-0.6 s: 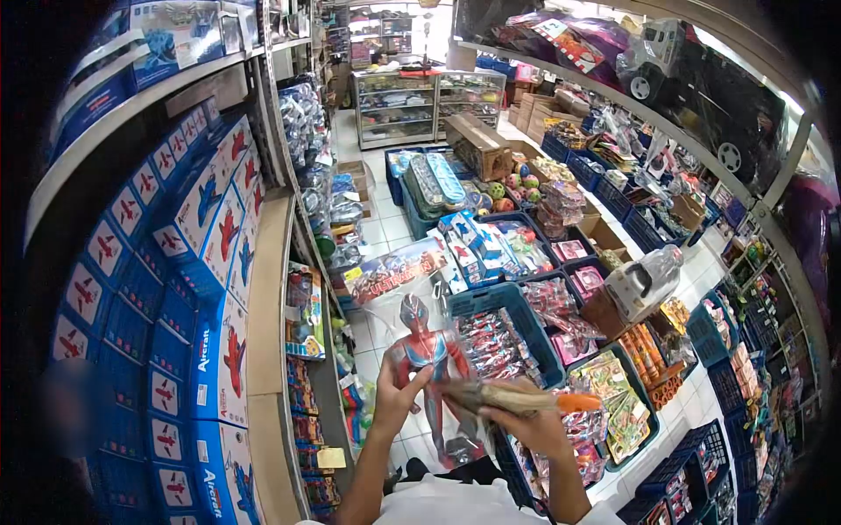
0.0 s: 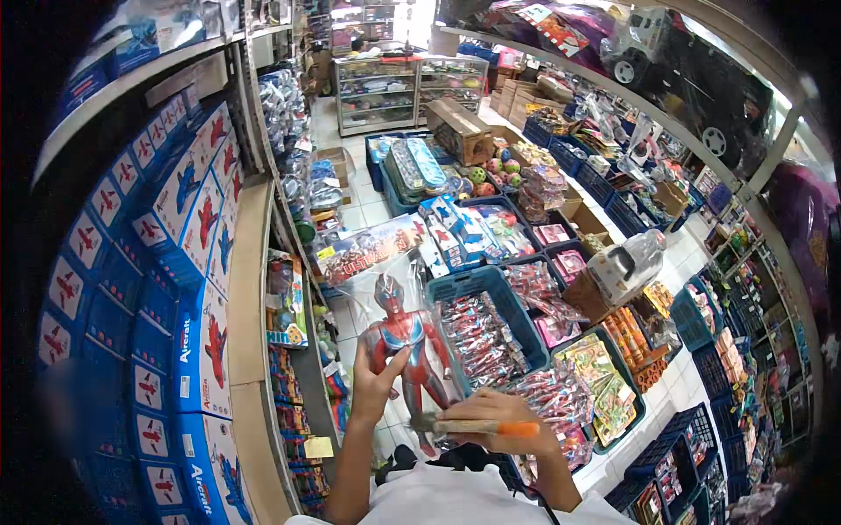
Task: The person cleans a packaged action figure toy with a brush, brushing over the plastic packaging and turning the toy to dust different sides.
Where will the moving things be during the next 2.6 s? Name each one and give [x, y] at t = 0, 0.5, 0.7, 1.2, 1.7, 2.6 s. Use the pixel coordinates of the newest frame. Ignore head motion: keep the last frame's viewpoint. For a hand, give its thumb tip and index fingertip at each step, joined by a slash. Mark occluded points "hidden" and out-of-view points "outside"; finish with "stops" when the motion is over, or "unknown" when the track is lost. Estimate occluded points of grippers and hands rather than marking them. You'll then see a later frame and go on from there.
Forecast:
red action figure in clear plastic bag: [397, 328] [408, 334] [414, 340] [410, 341] [381, 333] [400, 348]
wooden brush with orange handle tip: [473, 427] [505, 412] [525, 381] [507, 424] [481, 435] [515, 375]
left hand: [405, 353]/[388, 330] [413, 361]/[399, 342] [416, 361]/[403, 336] [410, 366]/[399, 343] [385, 352]/[370, 329] [394, 361]/[386, 338]
right hand: [466, 438]/[443, 418] [482, 418]/[469, 411] [491, 381]/[491, 365] [488, 422]/[475, 413] [469, 436]/[448, 420] [481, 392]/[478, 370]

